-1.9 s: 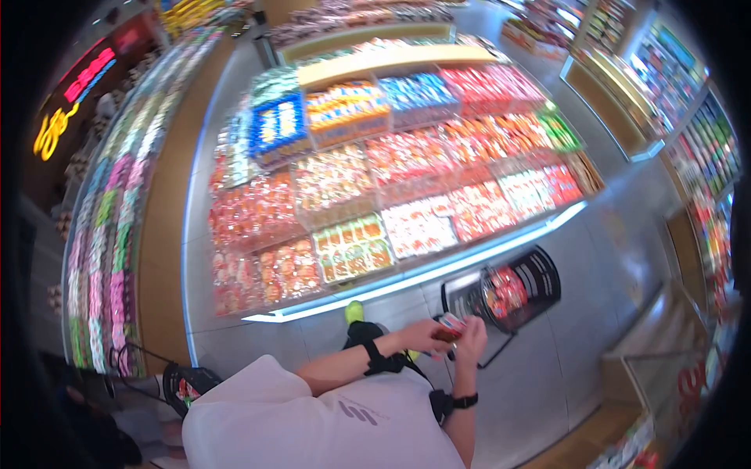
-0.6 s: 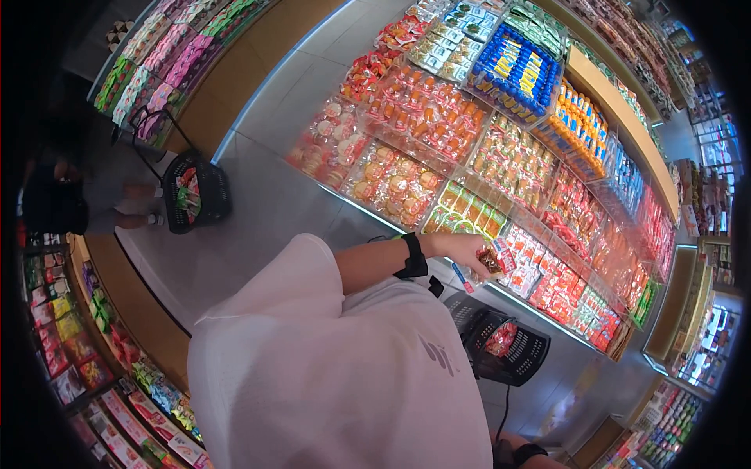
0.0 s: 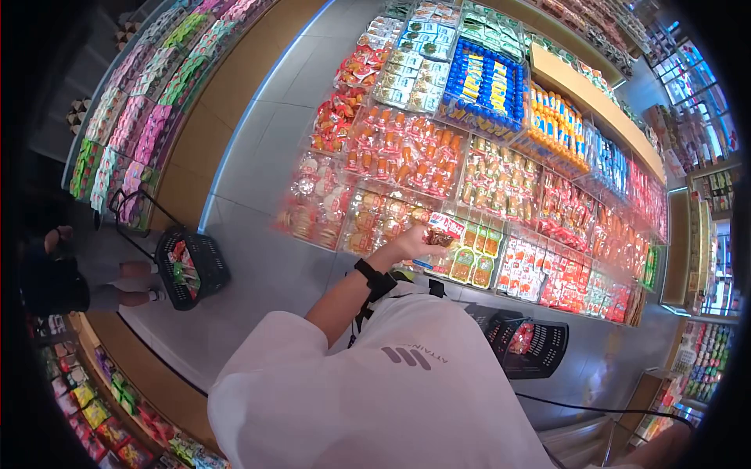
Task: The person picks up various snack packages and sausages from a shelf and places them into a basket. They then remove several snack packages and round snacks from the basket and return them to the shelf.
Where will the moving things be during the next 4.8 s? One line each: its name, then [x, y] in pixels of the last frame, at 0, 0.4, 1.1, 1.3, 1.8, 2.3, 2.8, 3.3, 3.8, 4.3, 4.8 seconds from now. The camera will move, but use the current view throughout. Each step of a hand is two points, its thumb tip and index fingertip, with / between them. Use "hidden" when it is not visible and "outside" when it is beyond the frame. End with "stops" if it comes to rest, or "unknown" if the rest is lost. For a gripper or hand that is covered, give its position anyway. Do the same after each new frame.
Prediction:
clear jerky packet with red and white label: hidden [431, 231] [494, 339] [490, 359] [490, 365] [360, 335] [290, 354] [275, 334] [279, 367] [236, 375] [175, 331]
red-edged yellow meat snack packet: hidden hidden hidden hidden hidden hidden hidden hidden [410, 372] [250, 394] [190, 352]
red-edged yellow meat snack packet: hidden hidden hidden hidden hidden hidden hidden hidden [411, 368] [250, 398] [200, 372]

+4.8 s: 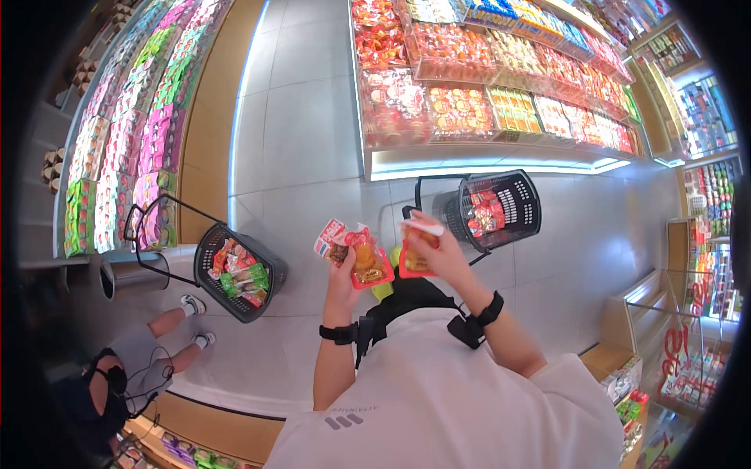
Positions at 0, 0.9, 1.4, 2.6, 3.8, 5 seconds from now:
clear jerky packet with red and white label: [333, 244] [290, 101] [298, 44] [341, 13] [360, 3] outside
red-edged yellow meat snack packet: [367, 260] [303, 107] [300, 46] hidden hidden hidden
red-edged yellow meat snack packet: [417, 250] [328, 82] [336, 45] [392, 45] hidden hidden
left hand: [351, 247]/[358, 233] [300, 95]/[306, 90] [304, 38]/[310, 39] [343, 7]/[345, 11] outside/[359, 2] outside
right hand: [410, 237]/[413, 219] [352, 66]/[343, 72] [348, 37]/[349, 42] [389, 40]/[394, 48] outside/[367, 4] outside

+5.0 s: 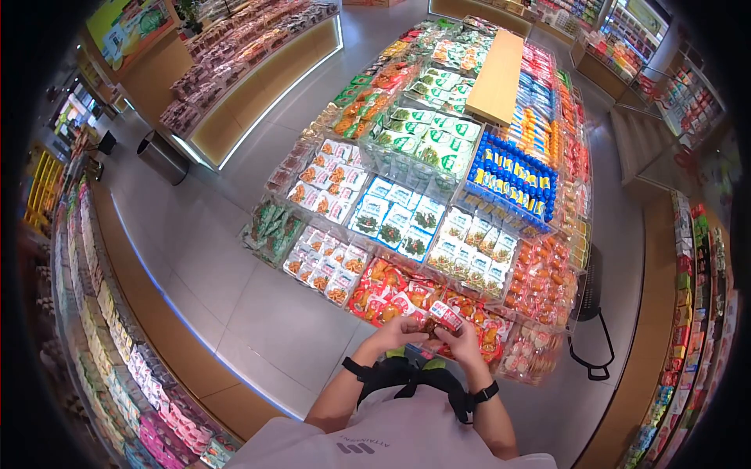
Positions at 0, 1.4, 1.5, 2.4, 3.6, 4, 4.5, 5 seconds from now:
clear jerky packet with red and white label: [442, 320] [598, 438] [605, 432] [622, 298] [557, 301] [557, 301] [557, 301] hidden
red snack pouch with white label: hidden hidden hidden hidden [562, 309] [574, 303] [617, 314] [665, 305]
red snack pouch with blue label: hidden hidden hidden hidden [567, 303] [580, 299] [625, 319] [671, 296]
left hand: [425, 333]/[431, 326] [594, 417]/[591, 413] [600, 393]/[591, 384] [575, 358]/[563, 359] [572, 376]/[565, 381] [580, 358]/[577, 356] [617, 325]/[615, 317] [663, 313]/[664, 303]
right hand: [437, 330]/[438, 318] [592, 440]/[592, 437] [600, 435]/[600, 433] [620, 301]/[618, 297] [566, 304]/[565, 305] [577, 297]/[575, 299] [627, 312]/[623, 316] [675, 288]/[671, 288]

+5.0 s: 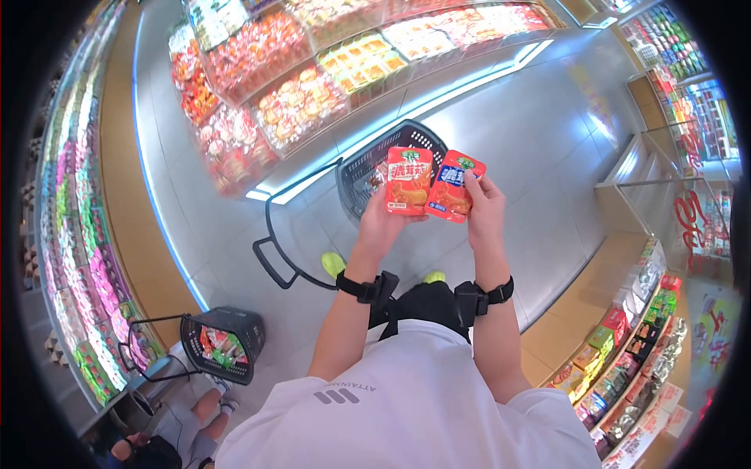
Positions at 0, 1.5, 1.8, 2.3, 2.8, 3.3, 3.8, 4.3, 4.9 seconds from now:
red snack pouch with white label: [408, 181] [566, 80] [515, 46] [461, 30] [465, 35] hidden hidden hidden hidden
red snack pouch with blue label: [454, 186] [600, 124] [576, 83] [539, 16] [528, 23] hidden hidden hidden hidden
left hand: [383, 184]/[412, 175] [564, 77]/[564, 81] [517, 47]/[511, 47] [466, 33]/[456, 29] [479, 40]/[466, 38] [521, 109]/[516, 116] [541, 209]/[537, 211] [486, 187]/[479, 195] [424, 193]/[418, 198]
right hand: [470, 172]/[462, 169] [603, 124]/[600, 122] [579, 81]/[575, 80] [539, 17]/[539, 17] [525, 24]/[526, 23] [526, 24]/[528, 21] [538, 107]/[535, 108] [459, 120]/[463, 115] [387, 172]/[377, 176]

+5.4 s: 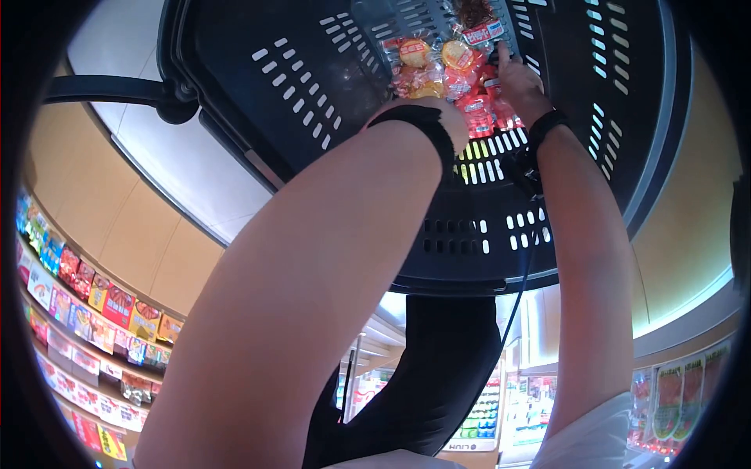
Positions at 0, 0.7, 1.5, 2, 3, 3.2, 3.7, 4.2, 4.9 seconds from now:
red snack pouch with blue label: hidden hidden hidden [498, 132] [461, 127] [487, 147] hidden outside outside
bunch of red snack pouches: hidden [484, 138] [436, 126] [427, 102] [429, 107] [430, 121] hidden outside outside
left hand: [417, 152]/[417, 150] [470, 150]/[456, 112] [438, 132]/[426, 115] [435, 99]/[431, 85] [445, 104]/[437, 93] [452, 115]/[449, 102] unknown
right hand: [507, 72]/[507, 42] [489, 125]/[485, 114] [455, 140]/[466, 125] [502, 148]/[508, 135] [460, 135]/[471, 122] [484, 154]/[496, 147] unknown

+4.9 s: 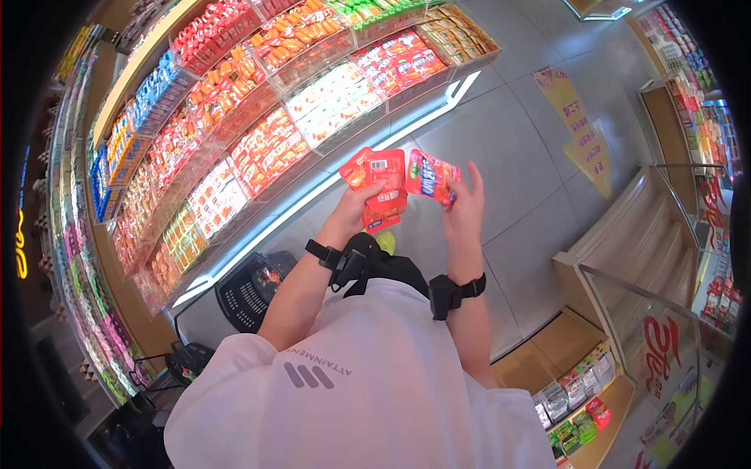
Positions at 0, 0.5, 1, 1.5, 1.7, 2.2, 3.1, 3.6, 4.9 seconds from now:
red snack pouch with blue label: [432, 178] [430, 112] [415, 63] hidden hidden hidden hidden hidden hidden
red snack pouch with blue label: [386, 179] [362, 115] [363, 76] [401, 39] [416, 27] [428, 59] [396, 61] [407, 36] hidden
red snack pouch with white label: hidden hidden hidden hidden hidden [395, 52] [391, 65] [398, 55] [406, 32]
bunch of red snack pouches: [367, 191] [357, 127] [360, 87] [396, 42] [383, 41] [395, 57] [390, 74] [394, 64] [373, 73]
left hand: [381, 181]/[393, 179] [357, 113]/[367, 114] [360, 79]/[362, 80] [400, 40]/[384, 36] [395, 33]/[383, 31] [373, 49]/[389, 47] [378, 66]/[378, 71] [384, 54]/[384, 61] [359, 69]/[364, 64]
right hand: [456, 176]/[455, 169] [442, 115]/[438, 112] [413, 71]/[415, 70] [392, 24]/[402, 47] [412, 20]/[403, 28] [434, 61]/[429, 61] [386, 57]/[382, 54] [413, 37]/[412, 31] [407, 19]/[402, 22]

